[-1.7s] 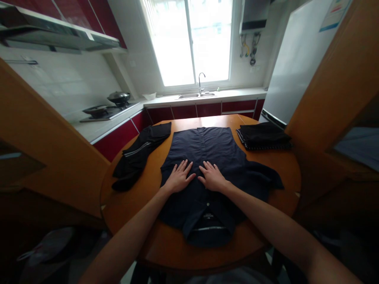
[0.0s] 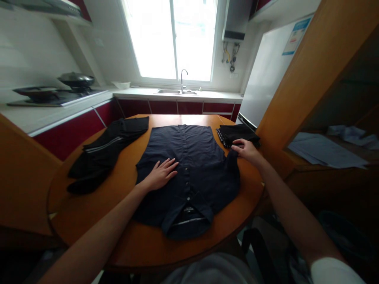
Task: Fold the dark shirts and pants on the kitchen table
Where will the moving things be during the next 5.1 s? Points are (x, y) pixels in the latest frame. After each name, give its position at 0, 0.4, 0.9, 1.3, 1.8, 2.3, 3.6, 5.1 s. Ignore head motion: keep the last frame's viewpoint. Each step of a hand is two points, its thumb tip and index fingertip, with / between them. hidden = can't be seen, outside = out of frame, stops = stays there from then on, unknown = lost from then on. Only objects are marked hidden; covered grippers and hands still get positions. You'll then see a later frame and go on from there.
left hand: (176, 172)/(179, 163) (176, 171)/(179, 162) (229, 188)/(234, 182) (231, 193)/(233, 193) (239, 210)/(247, 192) (232, 180)/(235, 179) (236, 207)/(246, 197) unknown
right hand: (232, 146)/(232, 144) (227, 149)/(225, 149) (225, 152)/(223, 156) (224, 152)/(225, 157) (222, 152)/(218, 148) (218, 157)/(217, 150) (233, 142)/(224, 144) (227, 157)/(227, 158)

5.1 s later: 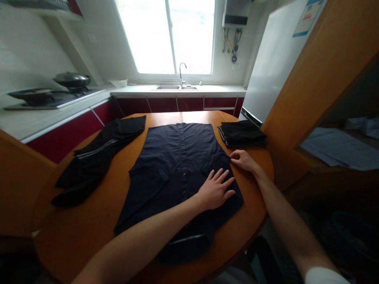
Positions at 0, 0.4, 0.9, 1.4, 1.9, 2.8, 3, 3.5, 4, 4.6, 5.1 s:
right hand: (231, 159)/(230, 159) (232, 157)/(230, 157) (231, 156)/(230, 157) (230, 158)/(230, 159) (234, 153)/(232, 155) (226, 153)/(223, 146) (216, 161)/(214, 153) (224, 153)/(221, 147) (220, 156)/(217, 151) (209, 167)/(211, 156) (210, 167)/(211, 157)

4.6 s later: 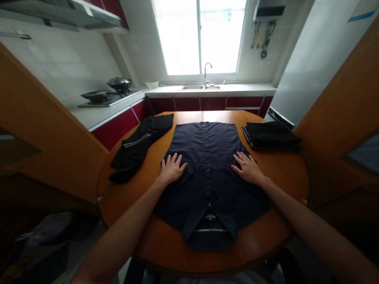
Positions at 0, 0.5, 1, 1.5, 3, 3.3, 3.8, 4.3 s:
left hand: (187, 163)/(181, 155) (187, 163)/(180, 155) (187, 162)/(182, 154) (187, 160)/(183, 153) (197, 260)/(205, 213) (193, 246)/(204, 219) (192, 216)/(195, 215) (192, 198)/(194, 193)
right hand: (232, 166)/(234, 155) (233, 166)/(234, 156) (231, 168)/(229, 158) (228, 172)/(225, 161) (235, 252)/(220, 213) (233, 238)/(220, 222) (232, 215)/(230, 216) (230, 199)/(227, 192)

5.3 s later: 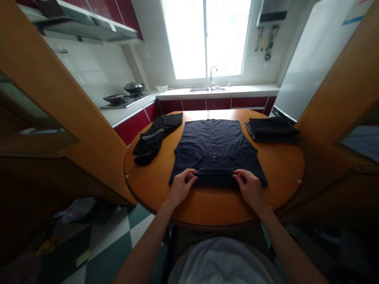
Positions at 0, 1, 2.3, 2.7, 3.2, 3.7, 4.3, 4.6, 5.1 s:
left hand: (196, 177)/(197, 173) (195, 176)/(197, 171) (189, 183)/(190, 178) (199, 176)/(196, 168) (203, 204)/(210, 189) (204, 201)/(212, 187) (205, 172)/(205, 169) (209, 177)/(213, 166) (215, 189)/(221, 174)
right hand: (235, 174)/(234, 173) (236, 174)/(236, 175) (241, 181)/(240, 185) (235, 179)/(236, 173) (236, 201)/(230, 198) (234, 197)/(226, 190) (229, 172)/(229, 172) (231, 170)/(230, 165) (215, 189)/(216, 173)

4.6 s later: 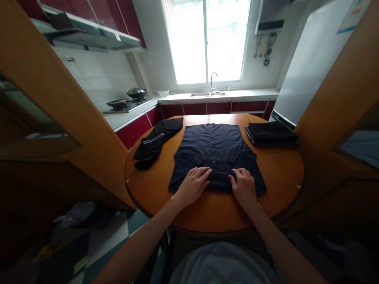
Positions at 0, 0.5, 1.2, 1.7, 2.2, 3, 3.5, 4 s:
left hand: (209, 182)/(213, 171) (215, 195)/(220, 179) (211, 200)/(210, 178) (192, 204)/(190, 182) (205, 198)/(209, 180) (199, 186)/(214, 176) (182, 186)/(195, 178) (184, 187)/(194, 177)
right hand: (230, 175)/(229, 170) (214, 194)/(216, 178) (222, 196)/(224, 177) (240, 198)/(242, 177) (225, 197)/(222, 177) (229, 187)/(218, 180) (248, 186)/(234, 181) (258, 188)/(246, 183)

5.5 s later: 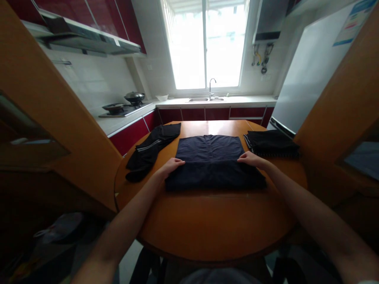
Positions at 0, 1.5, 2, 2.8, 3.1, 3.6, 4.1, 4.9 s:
left hand: (187, 162)/(185, 166) (188, 181)/(187, 168) (171, 185)/(167, 188) (185, 166)/(183, 166) (187, 163)/(185, 166) (185, 153)/(184, 155) (215, 170)/(216, 160) (167, 184)/(180, 178)
right hand: (236, 160)/(239, 164) (239, 170)/(238, 162) (263, 181)/(263, 183) (240, 162)/(241, 161) (240, 163)/(240, 163) (235, 149)/(236, 150) (216, 165)/(214, 157) (260, 176)/(247, 173)

